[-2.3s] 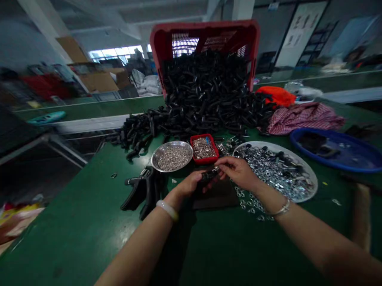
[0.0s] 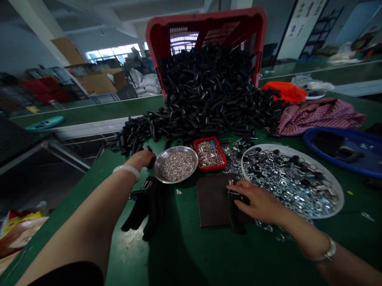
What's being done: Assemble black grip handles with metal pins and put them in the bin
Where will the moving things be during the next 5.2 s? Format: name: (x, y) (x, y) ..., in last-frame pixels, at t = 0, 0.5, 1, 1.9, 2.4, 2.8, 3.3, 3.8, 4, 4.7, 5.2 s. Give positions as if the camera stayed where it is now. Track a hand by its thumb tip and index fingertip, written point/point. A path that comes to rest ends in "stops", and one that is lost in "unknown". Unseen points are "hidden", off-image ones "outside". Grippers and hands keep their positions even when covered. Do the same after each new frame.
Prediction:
black grip handle with spring: (233, 207) (228, 205) (236, 205) (236, 208) (237, 203) (237, 203) (233, 208) (234, 215) (234, 215) (234, 216) (231, 195)
curved black grip handle: (150, 156) (143, 139) (220, 214) (220, 204) (224, 199) (228, 202) (222, 203) (220, 206) (220, 206) (222, 210) (217, 180)
left hand: (152, 162)/(156, 162) (146, 141)/(145, 136) (215, 194)/(218, 196) (212, 172)/(220, 180) (219, 169)/(222, 176) (222, 171)/(226, 177) (220, 173)/(223, 184) (221, 181)/(221, 193) (220, 181)/(221, 194) (221, 184)/(223, 196) (229, 183)/(220, 174)
right hand: (236, 197)/(229, 184) (226, 182)/(234, 189) (224, 181)/(229, 182) (227, 187)/(229, 183) (232, 180)/(233, 176) (232, 182)/(232, 180) (227, 183)/(226, 184) (227, 186)/(223, 192) (224, 190)/(223, 196) (224, 199)/(229, 203) (223, 177)/(224, 185)

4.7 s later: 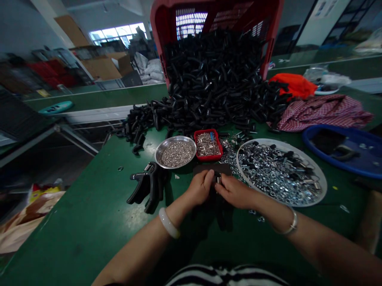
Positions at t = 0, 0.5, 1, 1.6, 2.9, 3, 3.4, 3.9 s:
black grip handle with spring: (221, 199) (221, 181) (214, 185) (215, 186) stops
curved black grip handle: (212, 193) (210, 168) (212, 170) (209, 172) (221, 170) (223, 171) (219, 172) (218, 171)
left hand: (212, 171)/(213, 182) (219, 171)/(213, 163) (222, 196)/(209, 165) (211, 161)/(207, 153) (216, 172)/(215, 173) (216, 172)/(215, 174) (225, 199)/(217, 174) (223, 198)/(217, 175)
right hand: (215, 184)/(218, 188) (216, 166)/(216, 173) (217, 156)/(221, 164) (211, 146)/(210, 146) (246, 165)/(243, 156) (243, 169)/(238, 161) (232, 177)/(224, 171) (229, 171)/(227, 171)

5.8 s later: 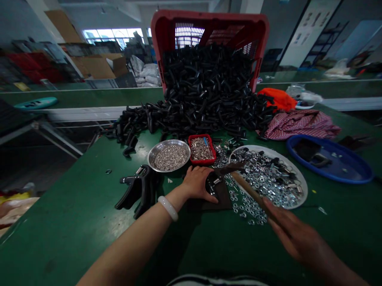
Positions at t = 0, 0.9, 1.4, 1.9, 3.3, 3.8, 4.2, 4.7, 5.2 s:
black grip handle with spring: (212, 189) (209, 191) (205, 172) (202, 172) (202, 173) (201, 173) (200, 174) (195, 180) (195, 180)
curved black grip handle: (212, 176) (210, 177) (209, 187) (208, 187) (202, 189) (202, 190) (203, 189) (202, 194) (202, 194)
wooden-handled hammer: (249, 190) (360, 231) hidden hidden hidden hidden hidden hidden hidden
blue-handled pick tool: (206, 143) (206, 143) (206, 143) (206, 143) (223, 167) (222, 165) (215, 142) (198, 144) (198, 144)
left hand: (217, 204)/(214, 171) (212, 202)/(208, 179) (208, 179)/(207, 184) (204, 177)/(197, 166) (204, 175)/(200, 166) (203, 175)/(199, 166) (196, 168)/(192, 160) (178, 161)/(175, 161) (175, 160)/(174, 161)

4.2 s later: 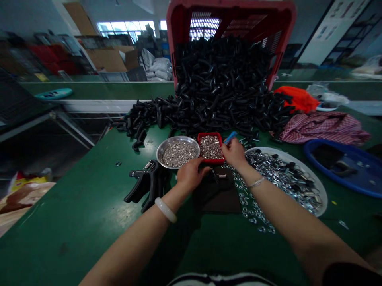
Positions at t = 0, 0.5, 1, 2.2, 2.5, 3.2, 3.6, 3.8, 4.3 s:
black grip handle with spring: (210, 173) (204, 178) (204, 178) (216, 176) (216, 175) (211, 173) (210, 173) (210, 173) (217, 174)
blue-handled pick tool: (228, 141) (209, 142) stops
left hand: (207, 167)/(203, 157) (187, 158)/(185, 158) (184, 156)/(184, 157) (215, 174)/(212, 173) (219, 164)/(220, 170) (207, 167)/(209, 168) (204, 168)/(209, 167) (204, 170)/(207, 167) (214, 175)/(219, 162)
right hand: (223, 147)/(223, 144) (190, 155)/(190, 153) (191, 152)/(190, 153) (232, 177)/(228, 177) (223, 167)/(217, 165) (221, 179)/(219, 179) (220, 179)/(218, 179) (221, 180)/(219, 180) (223, 189)/(218, 180)

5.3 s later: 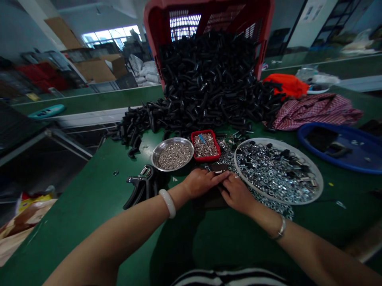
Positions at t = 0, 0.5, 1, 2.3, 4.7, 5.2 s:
black grip handle with spring: (209, 169) (209, 170) (211, 169) (210, 170) (136, 182) (112, 191)
curved black grip handle: (213, 190) (218, 182) (219, 181) (217, 182) (144, 189) (125, 197)
wooden-handled hammer: (370, 242) (335, 210) (312, 189) (255, 189) hidden hidden
stack of assembled black hand grippers: (143, 186) (143, 186) (143, 186) (143, 186) (140, 191) (122, 200)
left hand: (212, 182)/(227, 173) (213, 184)/(216, 178) (210, 192)/(216, 177) (208, 191)/(215, 177) (136, 179)/(134, 174) (117, 181)/(104, 173)

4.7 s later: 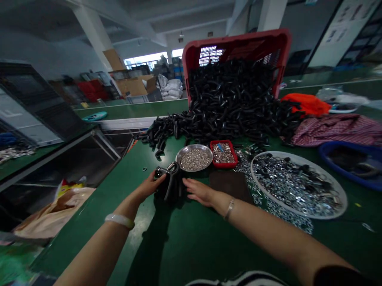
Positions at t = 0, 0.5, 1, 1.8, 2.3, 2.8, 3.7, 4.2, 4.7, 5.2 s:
black grip handle with spring: (166, 177) (148, 181) stops
curved black grip handle: (171, 184) (155, 188) (158, 184) stops
stack of assembled black hand grippers: (169, 184) (153, 191) (156, 186) stops
black plastic grip handle: hidden hidden hidden (238, 148) (238, 162) (246, 179) (285, 180) (265, 177) (287, 189) (269, 176)
small metal spring: hidden hidden hidden hidden hidden (336, 200) (309, 181) (309, 185) (314, 189) (290, 182)
left hand: (167, 174)/(163, 171) (152, 174)/(142, 167) (241, 191)/(243, 186) (238, 190)/(242, 187) (246, 165)/(243, 165) (252, 184)/(249, 181) (288, 185)/(286, 181) (270, 184)/(268, 182) (283, 190)/(283, 188) (278, 180)/(277, 181)
right hand: (183, 182)/(182, 179) (199, 163)/(196, 159) (235, 137)/(237, 129) (238, 151)/(239, 148) (266, 168)/(261, 168) (334, 204)/(333, 200) (312, 190)/(309, 183) (303, 186)/(306, 184) (315, 186)/(308, 186) (295, 182)/(295, 178)

